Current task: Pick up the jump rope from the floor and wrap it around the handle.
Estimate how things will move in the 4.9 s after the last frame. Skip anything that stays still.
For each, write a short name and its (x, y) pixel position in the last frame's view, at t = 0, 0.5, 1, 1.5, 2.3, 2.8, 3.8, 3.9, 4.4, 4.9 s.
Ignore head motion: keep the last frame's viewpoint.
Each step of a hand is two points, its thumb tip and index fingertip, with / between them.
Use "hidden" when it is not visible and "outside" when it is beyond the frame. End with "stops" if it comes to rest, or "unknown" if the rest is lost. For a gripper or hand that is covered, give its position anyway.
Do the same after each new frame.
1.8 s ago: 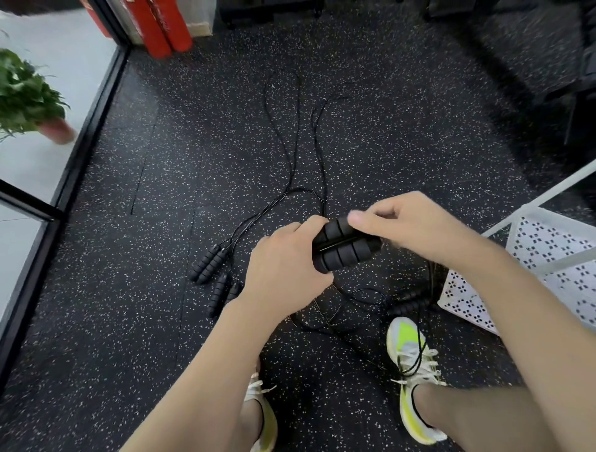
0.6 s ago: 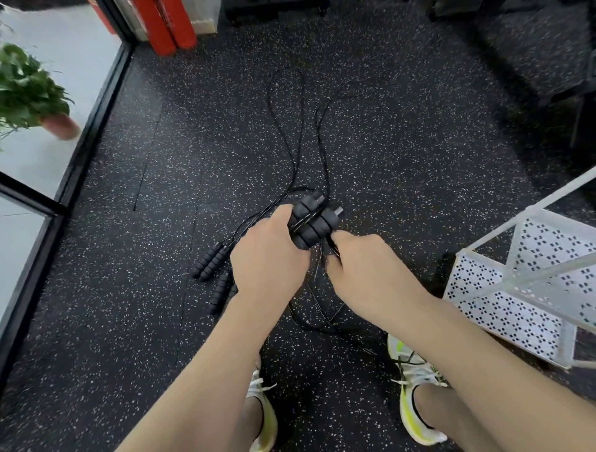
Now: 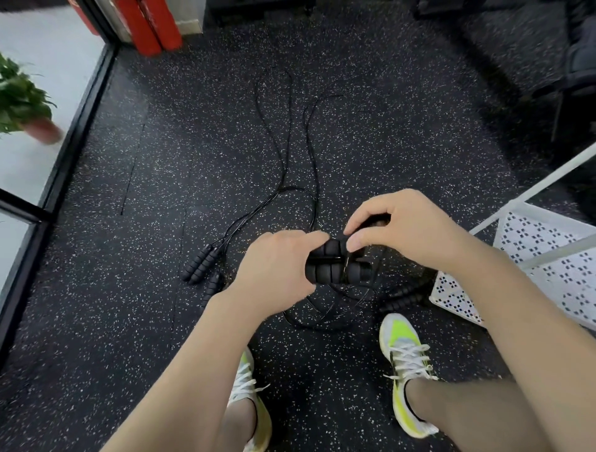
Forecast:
black jump rope with foam handles: (335, 261) (340, 244) (311, 213) (294, 223) (340, 259) (345, 258) (289, 218) (289, 219) (324, 257) (350, 263)
left hand: (312, 270)/(319, 254) (325, 265)/(340, 223) (308, 233)/(304, 201) (285, 235)/(283, 216) (319, 272)/(328, 248) (328, 270)/(337, 241) (285, 232)/(279, 214) (284, 235)/(276, 217) (313, 258)/(314, 235) (331, 270)/(336, 247)
right hand: (343, 247)/(345, 237) (355, 204)/(342, 221) (334, 222)/(325, 248) (320, 253)/(323, 263) (349, 235)/(349, 231) (357, 221)/(349, 222) (308, 262)/(315, 276) (306, 268)/(309, 270) (318, 237)/(318, 237) (345, 236)/(346, 233)

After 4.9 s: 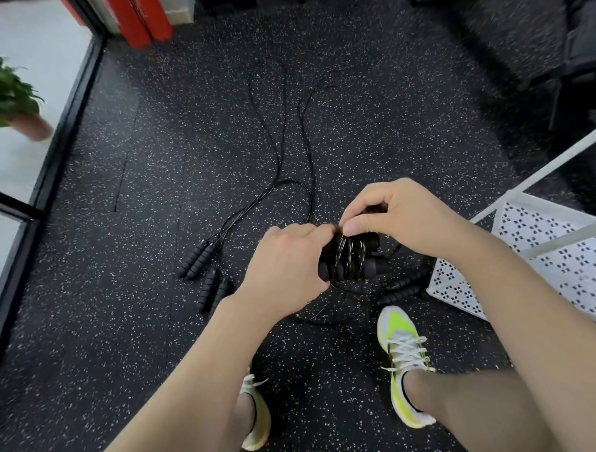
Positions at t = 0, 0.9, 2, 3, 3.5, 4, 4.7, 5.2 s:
black jump rope with foam handles: (345, 257) (326, 214) (308, 205) (299, 213) (327, 248) (338, 263) (330, 217) (289, 197)
left hand: (326, 264)/(331, 241) (327, 243)/(320, 205) (322, 243)/(304, 204) (297, 243)/(297, 212) (309, 272)/(325, 225) (310, 287)/(335, 247) (315, 259)/(310, 205) (291, 233)/(273, 197)
right hand: (339, 229)/(340, 227) (337, 216)/(331, 221) (315, 207)/(325, 235) (317, 227)/(316, 234) (333, 223)/(327, 229) (340, 234)/(340, 229) (335, 225)/(333, 228) (311, 232)/(316, 252)

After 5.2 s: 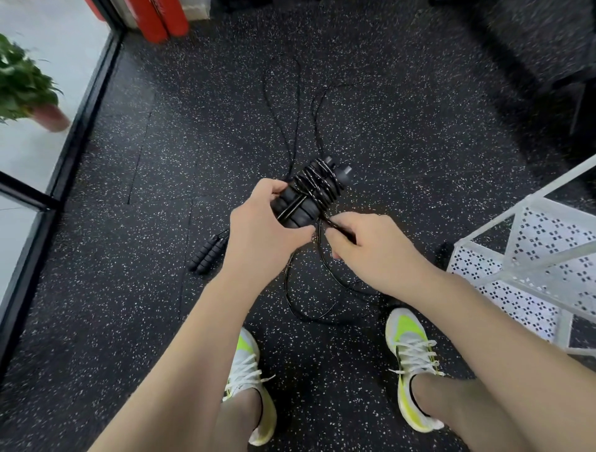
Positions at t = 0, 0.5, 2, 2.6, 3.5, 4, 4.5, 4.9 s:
black jump rope with foam handles: (309, 194) (307, 200) (372, 249) (322, 183) (318, 200) (355, 253) (378, 240) (339, 180)
left hand: (310, 230)/(293, 194) (315, 225)/(293, 201) (347, 277)/(367, 222) (329, 227)/(306, 179) (307, 233)/(300, 191) (328, 278)/(343, 231) (335, 279)/(351, 222) (332, 227)/(310, 178)
right hand: (331, 229)/(335, 250) (337, 239)/(346, 256) (373, 219)/(366, 218) (333, 232)/(324, 220) (348, 238)/(330, 224) (352, 231)/(354, 222) (377, 214)/(363, 215) (339, 219)/(335, 231)

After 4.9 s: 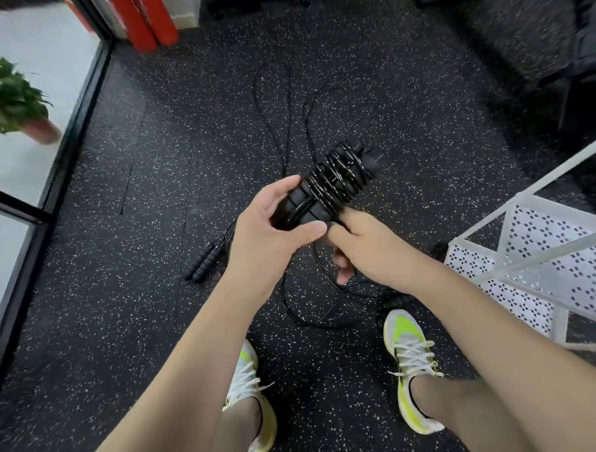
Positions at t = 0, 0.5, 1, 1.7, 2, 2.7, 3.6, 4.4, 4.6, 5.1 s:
black jump rope with foam handles: (326, 186) (317, 197) (311, 196) (308, 190) (313, 193) (318, 198) (320, 196) (320, 200) (319, 202) (316, 204)
left hand: (320, 234)/(297, 185) (330, 248)/(312, 218) (332, 245)/(310, 229) (327, 237)/(305, 222) (327, 239)/(305, 222) (335, 246)/(309, 226) (337, 246)/(311, 228) (313, 217)/(318, 220) (313, 219)/(318, 220) (312, 226)/(315, 222)
right hand: (328, 226)/(323, 238) (326, 240)/(330, 252) (335, 238)/(336, 255) (324, 223)/(314, 212) (322, 219)/(320, 213) (318, 224)/(325, 225) (324, 219)/(331, 214) (326, 219)/(337, 217) (328, 221)/(337, 221) (325, 229)/(335, 230)

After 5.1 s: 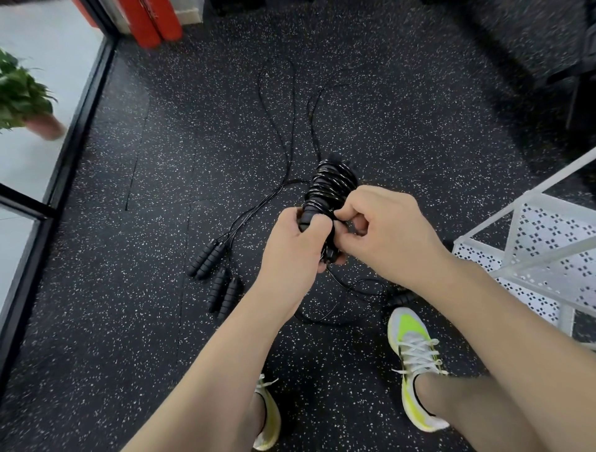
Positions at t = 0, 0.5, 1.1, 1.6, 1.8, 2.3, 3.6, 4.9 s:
black jump rope with foam handles: (326, 200) (328, 190) (323, 196) (335, 194) (340, 195) (316, 187) (323, 193) (347, 190)
left hand: (322, 222)/(325, 219) (332, 205)/(324, 205) (322, 210)/(319, 205) (326, 213)/(324, 203) (331, 213)/(328, 202) (313, 203)/(307, 198) (320, 204)/(315, 210) (333, 210)/(330, 208)
right hand: (335, 225)/(346, 226) (341, 201)/(349, 201) (336, 219)/(340, 221) (343, 200)/(350, 215) (345, 200)/(346, 208) (328, 213)/(325, 195) (333, 209)/(322, 184) (374, 175)/(373, 178)

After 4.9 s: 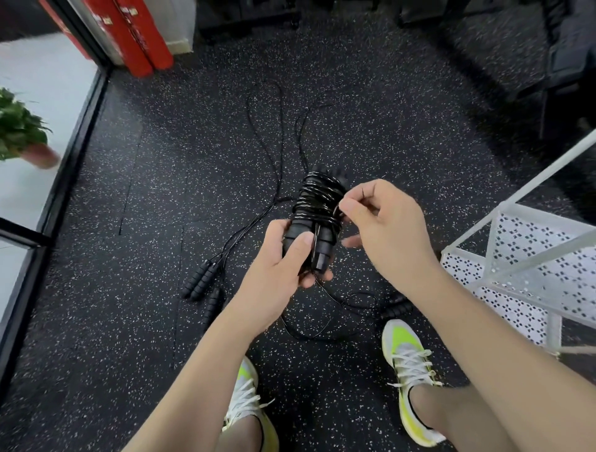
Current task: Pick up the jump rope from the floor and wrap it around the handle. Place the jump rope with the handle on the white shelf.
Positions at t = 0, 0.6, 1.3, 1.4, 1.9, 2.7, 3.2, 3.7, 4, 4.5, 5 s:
black jump rope with foam handles: (315, 219) (355, 233) outside outside outside outside outside outside outside hidden hidden
left hand: (310, 233)/(309, 231) (346, 245)/(343, 237) outside outside outside outside outside outside/(586, 363) (377, 407)/(367, 359) (261, 363)/(263, 340) (218, 335)/(212, 318)
right hand: (348, 199)/(347, 202) (350, 231)/(382, 205) outside outside outside outside outside outside (425, 401)/(418, 399) (280, 375)/(276, 368) (235, 336)/(238, 334)

